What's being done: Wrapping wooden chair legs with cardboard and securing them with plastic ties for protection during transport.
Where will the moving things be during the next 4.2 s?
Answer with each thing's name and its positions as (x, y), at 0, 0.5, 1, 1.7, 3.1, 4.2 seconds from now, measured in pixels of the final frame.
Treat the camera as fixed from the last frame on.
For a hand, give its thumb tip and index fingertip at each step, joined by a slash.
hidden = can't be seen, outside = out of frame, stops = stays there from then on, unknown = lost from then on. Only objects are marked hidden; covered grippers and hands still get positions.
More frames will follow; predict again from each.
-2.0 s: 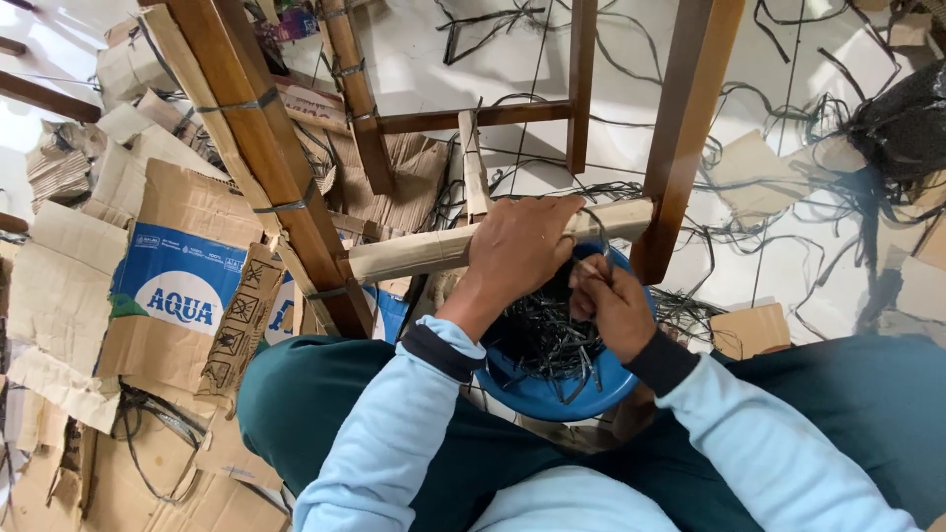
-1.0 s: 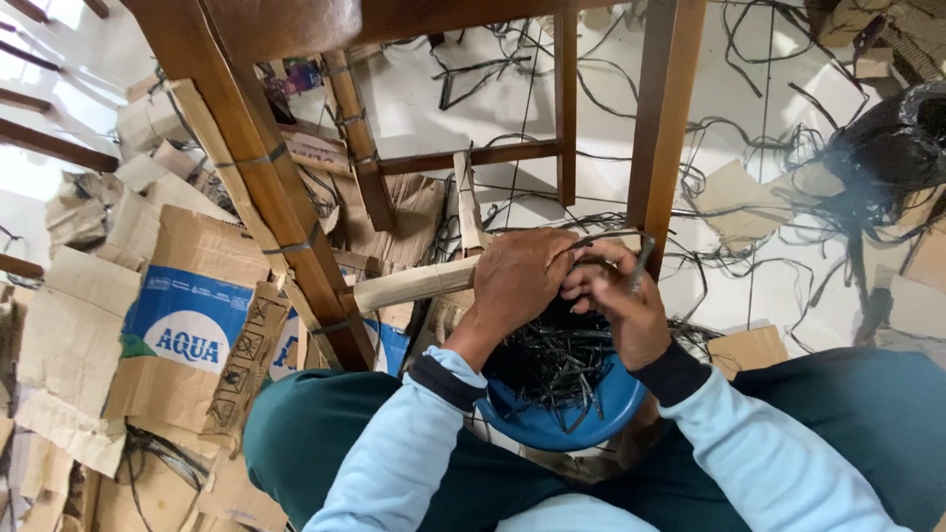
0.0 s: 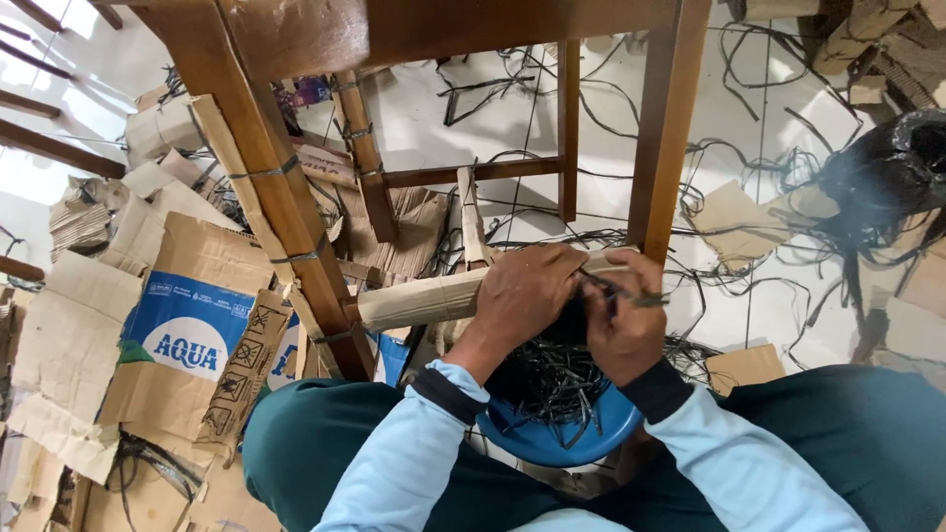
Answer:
black plastic tie: (609, 287) (557, 333) (618, 274) (592, 266) (570, 286) (577, 277)
left hand: (585, 271)/(585, 259) (575, 271)/(582, 257) (576, 269)/(582, 262) (578, 263)/(586, 253) (555, 275)/(573, 253) (574, 265)/(593, 243)
right hand: (593, 278)/(590, 283) (536, 372)/(532, 371) (619, 276)/(617, 282) (597, 269)/(607, 273) (534, 306)/(538, 314) (578, 291)/(579, 308)

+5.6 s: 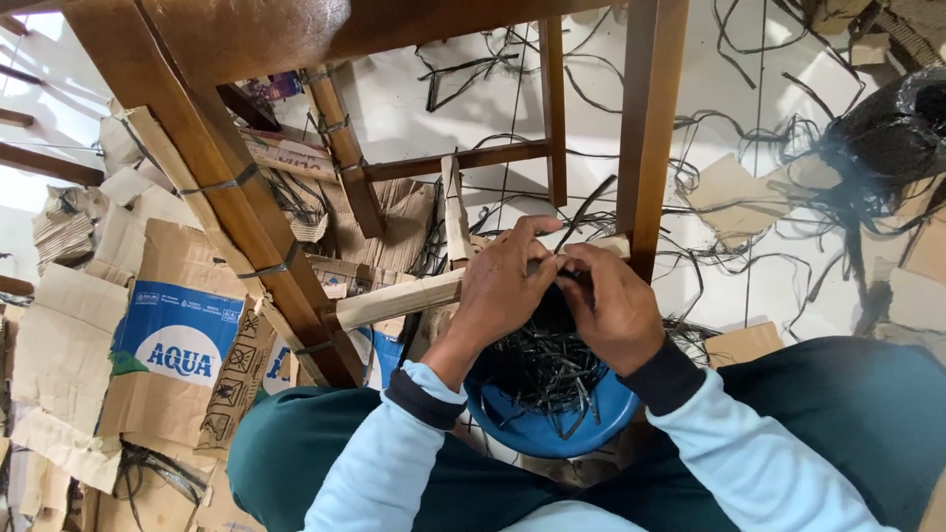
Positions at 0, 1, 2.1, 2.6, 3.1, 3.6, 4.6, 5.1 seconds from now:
black plastic tie: (565, 241) (569, 256) (551, 261) (552, 261) (553, 262) (554, 261) (551, 259) (570, 256)
left hand: (555, 258)/(558, 227) (557, 274)/(563, 267) (540, 230)/(532, 249) (546, 231)/(538, 248) (548, 235)/(538, 231) (552, 273)/(556, 234) (550, 239)/(555, 229) (571, 251)/(572, 249)
right hand: (561, 273)/(566, 245) (580, 265)/(568, 271) (570, 306)/(581, 305) (558, 285)/(559, 283) (555, 298)/(564, 284) (580, 269)/(574, 280) (580, 299)/(565, 287) (573, 301)/(564, 293)

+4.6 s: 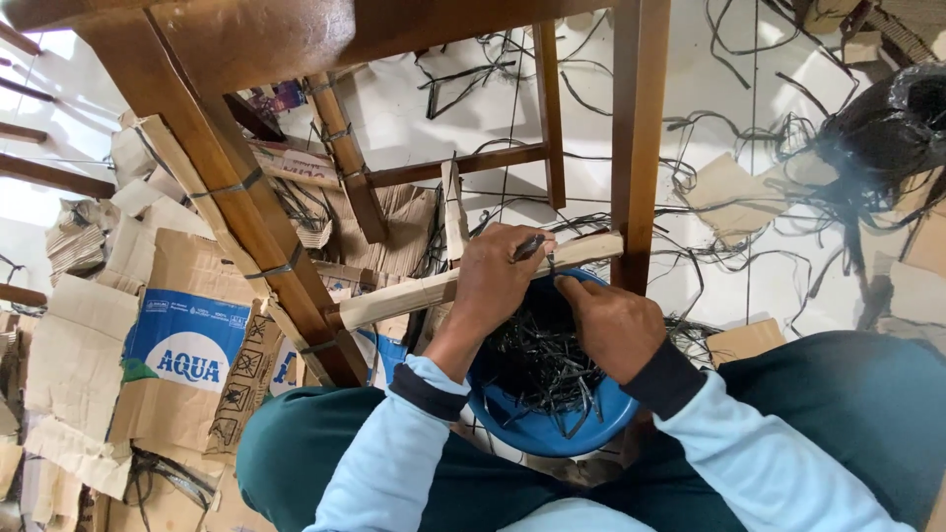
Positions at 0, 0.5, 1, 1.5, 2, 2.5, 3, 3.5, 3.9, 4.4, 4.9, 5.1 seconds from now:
black plastic tie: (547, 256) (566, 252) (580, 258) (568, 251) (548, 259) (562, 264) (559, 256) (559, 259) (565, 264) (553, 261) stops
left hand: (546, 236)/(550, 226) (566, 247)/(567, 245) (566, 266)/(566, 261) (555, 253)/(560, 255) (552, 266)/(552, 259) (551, 268)/(566, 233) (559, 254)/(561, 224) (544, 264)/(555, 234) (548, 256)/(559, 243) (548, 267)/(561, 240) (543, 267)/(555, 236) (549, 259)/(556, 239)
right hand: (577, 295)/(562, 284) (569, 296)/(561, 289) (576, 264)/(583, 248) (585, 257)/(590, 249) (561, 283)/(562, 278) (571, 264)/(561, 252) (573, 265)/(569, 255) (572, 265)/(567, 248) (568, 272)/(579, 254) (552, 289)/(561, 286) (564, 268)/(570, 265) (567, 286)/(569, 284)

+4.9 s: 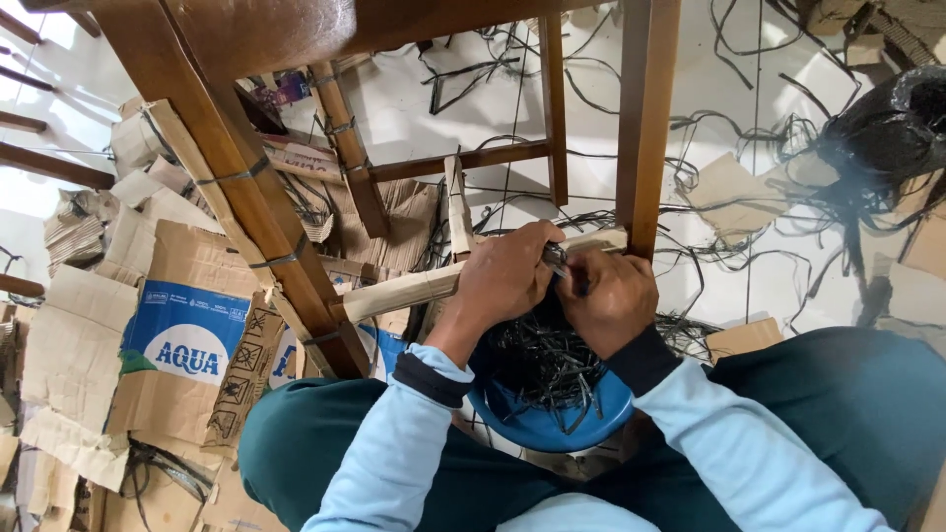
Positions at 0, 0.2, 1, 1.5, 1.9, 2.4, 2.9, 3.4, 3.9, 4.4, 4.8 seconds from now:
black plastic tie: (556, 259) (555, 259) (562, 262) (554, 267) (574, 279) (589, 264) (572, 289) (580, 299) (621, 273) (614, 256) (598, 224)
left hand: (546, 262)/(558, 231) (552, 254)/(560, 234) (555, 255)/(564, 240) (552, 270)/(557, 245) (554, 256)/(564, 240) (554, 261)/(568, 233) (555, 266)/(570, 234) (555, 264)/(570, 236) (568, 259)/(579, 249) (570, 253)/(582, 243) (562, 255)/(575, 249)
right hand: (567, 263)/(573, 260) (570, 281)/(572, 279) (575, 279)/(578, 286) (557, 293)/(564, 294) (567, 295)/(565, 296) (597, 270)/(581, 280) (563, 331)/(557, 330) (602, 345)/(590, 341) (670, 266)/(639, 280) (651, 239)/(624, 258) (607, 199)/(587, 221)

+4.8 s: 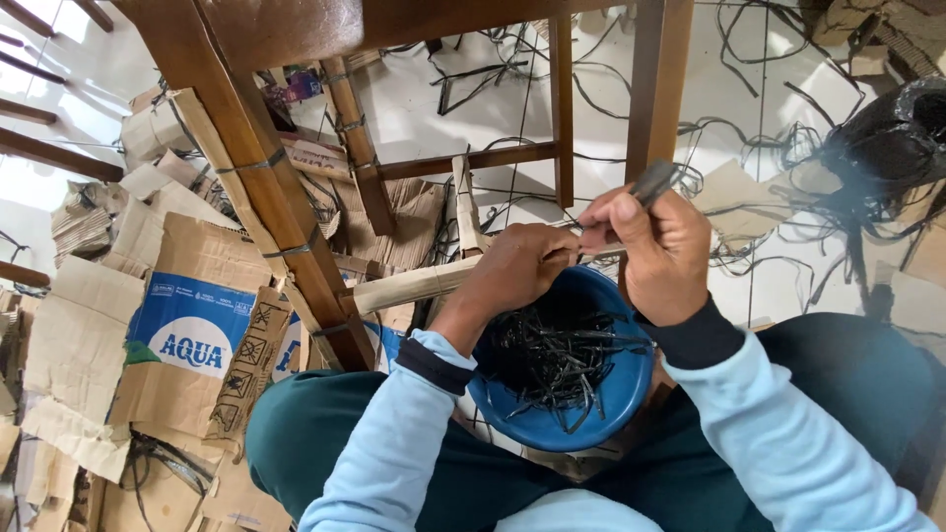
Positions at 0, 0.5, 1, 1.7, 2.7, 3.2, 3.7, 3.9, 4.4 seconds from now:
black plastic tie: (609, 222) (562, 206) (567, 209) (568, 220) (568, 232) (574, 239) (579, 244) (585, 231) (569, 241)
left hand: (571, 254)/(584, 248) (575, 245)/(548, 268) (569, 231)/(557, 260) (562, 234)/(569, 205) (558, 243)/(566, 215) (574, 253)/(571, 248) (574, 263)/(570, 243) (571, 261)/(578, 220) (544, 219)/(551, 192)
right hand: (621, 195)/(599, 218) (597, 192)/(591, 178) (585, 239)/(580, 241) (579, 255)/(582, 226) (580, 251)/(577, 250) (591, 245)/(581, 243) (590, 243)/(582, 240) (592, 242)/(583, 240) (587, 246)/(592, 256)

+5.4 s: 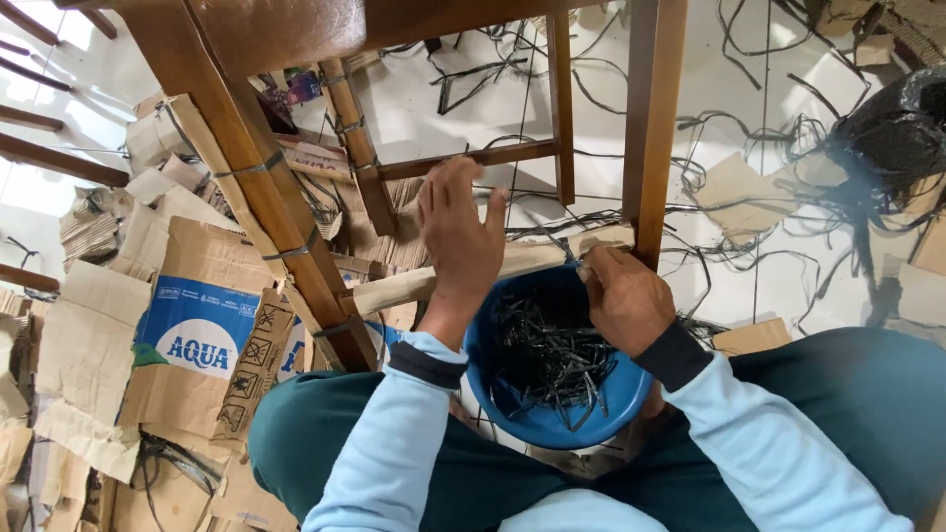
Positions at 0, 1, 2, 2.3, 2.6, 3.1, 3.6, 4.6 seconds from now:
black plastic tie: (569, 254) (572, 225) (590, 250) (587, 255) (583, 253) (574, 248) (567, 256) (571, 264)
left hand: (495, 187)/(479, 173) (565, 227)/(570, 209) (576, 251)/(573, 251) (572, 248)/(571, 245) (573, 247)/(567, 243) (565, 251)/(570, 244) (554, 245)/(575, 231) (560, 248)/(572, 238)
right hand: (580, 270)/(584, 275) (581, 278)/(584, 282) (591, 259)/(592, 240) (586, 258)/(584, 254) (583, 264)/(578, 251) (575, 260)/(574, 248) (575, 271)/(576, 248) (582, 230)/(571, 252)

